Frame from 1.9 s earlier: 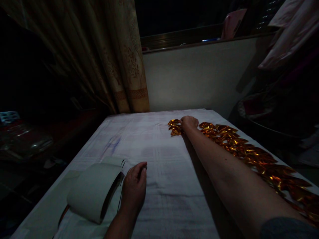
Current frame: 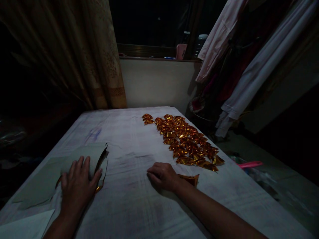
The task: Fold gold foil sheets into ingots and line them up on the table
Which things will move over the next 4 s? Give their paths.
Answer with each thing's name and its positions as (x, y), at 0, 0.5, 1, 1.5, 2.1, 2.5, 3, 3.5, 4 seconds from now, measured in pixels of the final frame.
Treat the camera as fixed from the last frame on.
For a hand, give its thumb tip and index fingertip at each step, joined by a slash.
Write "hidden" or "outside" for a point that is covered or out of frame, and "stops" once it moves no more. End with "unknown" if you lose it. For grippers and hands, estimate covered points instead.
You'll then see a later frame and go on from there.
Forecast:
gold foil sheet with pale backing: (89, 158) (89, 158) (89, 158) (87, 160) (83, 152) (123, 183) (138, 171) (146, 175) (146, 184)
large folded gold foil piece: (190, 179) (191, 169) stops
left hand: (97, 168)/(88, 158) (97, 169)/(88, 156) (92, 173)/(94, 164) (89, 168)/(91, 168) (72, 161)/(73, 159) (120, 170)/(117, 167) (128, 171)/(125, 162) (126, 175)/(128, 166) (137, 179)/(131, 168)
right hand: (149, 174)/(147, 175) (147, 179)/(150, 181) (132, 186)/(134, 192) (135, 179)/(132, 185) (138, 174)/(134, 179) (155, 175)/(150, 166) (146, 197)/(147, 174) (162, 174)/(156, 175) (161, 171)/(161, 158)

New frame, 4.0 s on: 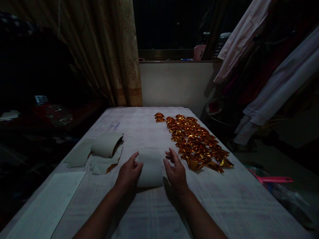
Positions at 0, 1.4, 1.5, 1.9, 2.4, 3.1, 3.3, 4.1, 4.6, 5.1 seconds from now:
left hand: (143, 162)/(140, 154) (144, 172)/(145, 169) (145, 175)/(145, 168) (139, 169)/(140, 165) (139, 169)/(140, 166) (141, 169)/(140, 164) (142, 168)/(142, 165) (142, 160)/(141, 157) (142, 160)/(140, 162) (141, 162)/(142, 155)
right hand: (165, 160)/(166, 150) (154, 175)/(150, 168) (154, 175)/(151, 171) (156, 170)/(153, 171) (156, 164)/(154, 159) (156, 164)/(154, 161) (156, 164)/(154, 162) (157, 159)/(156, 156) stops

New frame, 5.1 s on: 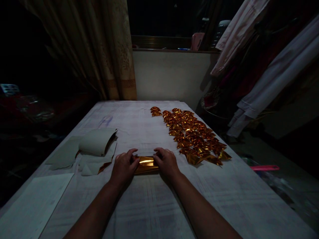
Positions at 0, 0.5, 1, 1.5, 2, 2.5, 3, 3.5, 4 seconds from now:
gold foil sheet with pale backing: (146, 165) (147, 165) (144, 164) (147, 165) (147, 166) (146, 165) (138, 166) (144, 165) (144, 165)
left hand: (138, 159)/(138, 152) (139, 161)/(141, 162) (141, 162)/(141, 163) (142, 164)/(140, 164) (143, 171)/(141, 165) (135, 173)/(141, 163) (134, 173)/(137, 152) (133, 173)/(140, 157) (151, 191)/(153, 172)
right hand: (155, 156)/(152, 151) (155, 157)/(153, 151) (146, 170)/(143, 170) (150, 182)/(150, 178) (154, 185)/(152, 176) (156, 183)/(153, 176) (142, 164)/(142, 155) (152, 163)/(153, 152) (153, 163)/(154, 152)

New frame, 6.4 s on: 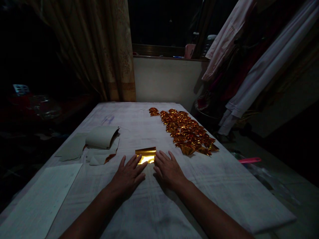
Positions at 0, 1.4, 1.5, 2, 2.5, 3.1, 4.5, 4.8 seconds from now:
left hand: (144, 175)/(147, 162) (142, 164)/(142, 164) (142, 163)/(142, 164) (143, 165)/(143, 161) (142, 160)/(141, 162) (140, 160)/(139, 162) stops
right hand: (154, 166)/(151, 156) (151, 160)/(149, 150) (150, 161)/(149, 150) (150, 166)/(150, 162) (151, 163)/(150, 161) (157, 158)/(156, 159) stops

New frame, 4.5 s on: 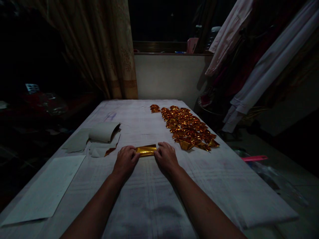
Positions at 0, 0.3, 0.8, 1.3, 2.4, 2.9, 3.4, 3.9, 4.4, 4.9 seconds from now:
left hand: (138, 153)/(136, 158) (138, 153)/(136, 158) (138, 153)/(136, 157) (149, 162)/(152, 155) (134, 162)/(138, 154) (134, 162)/(138, 154) (134, 162)/(138, 154) (151, 168)/(154, 159) (142, 167)/(145, 156) (140, 154)/(137, 151)
right hand: (156, 152)/(155, 155) (156, 151)/(156, 155) (156, 152)/(156, 154) (156, 152)/(156, 154) (156, 152)/(156, 153) (138, 164)/(138, 154) (151, 166)/(151, 156) (157, 161)/(156, 151) (157, 161)/(156, 151) (157, 154)/(157, 154)

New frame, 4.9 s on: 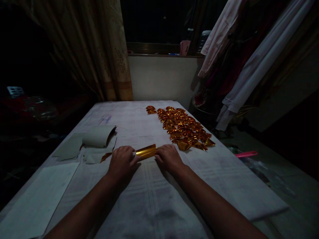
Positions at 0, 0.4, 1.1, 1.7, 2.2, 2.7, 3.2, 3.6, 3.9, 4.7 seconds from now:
gold foil sheet with pale backing: (146, 152) (147, 152) (143, 157) (143, 159) (147, 149) (144, 149) (144, 149) (144, 150) (144, 150) (144, 147)
left hand: (138, 157)/(136, 155) (140, 158)/(139, 153) (138, 148)/(134, 144) (142, 148)/(144, 135) (147, 142)/(151, 135) (142, 162)/(144, 159) (138, 157)/(138, 159) (138, 157)/(136, 161) (138, 157)/(136, 161) (147, 162)/(149, 156)
right hand: (156, 156)/(156, 156) (157, 154)/(155, 149) (153, 154)/(151, 149) (154, 157)/(147, 148) (154, 149)/(152, 149) (149, 158)/(148, 159) (154, 154)/(154, 154) (153, 151)/(155, 153) (151, 150)/(156, 153) (154, 149)/(153, 149)

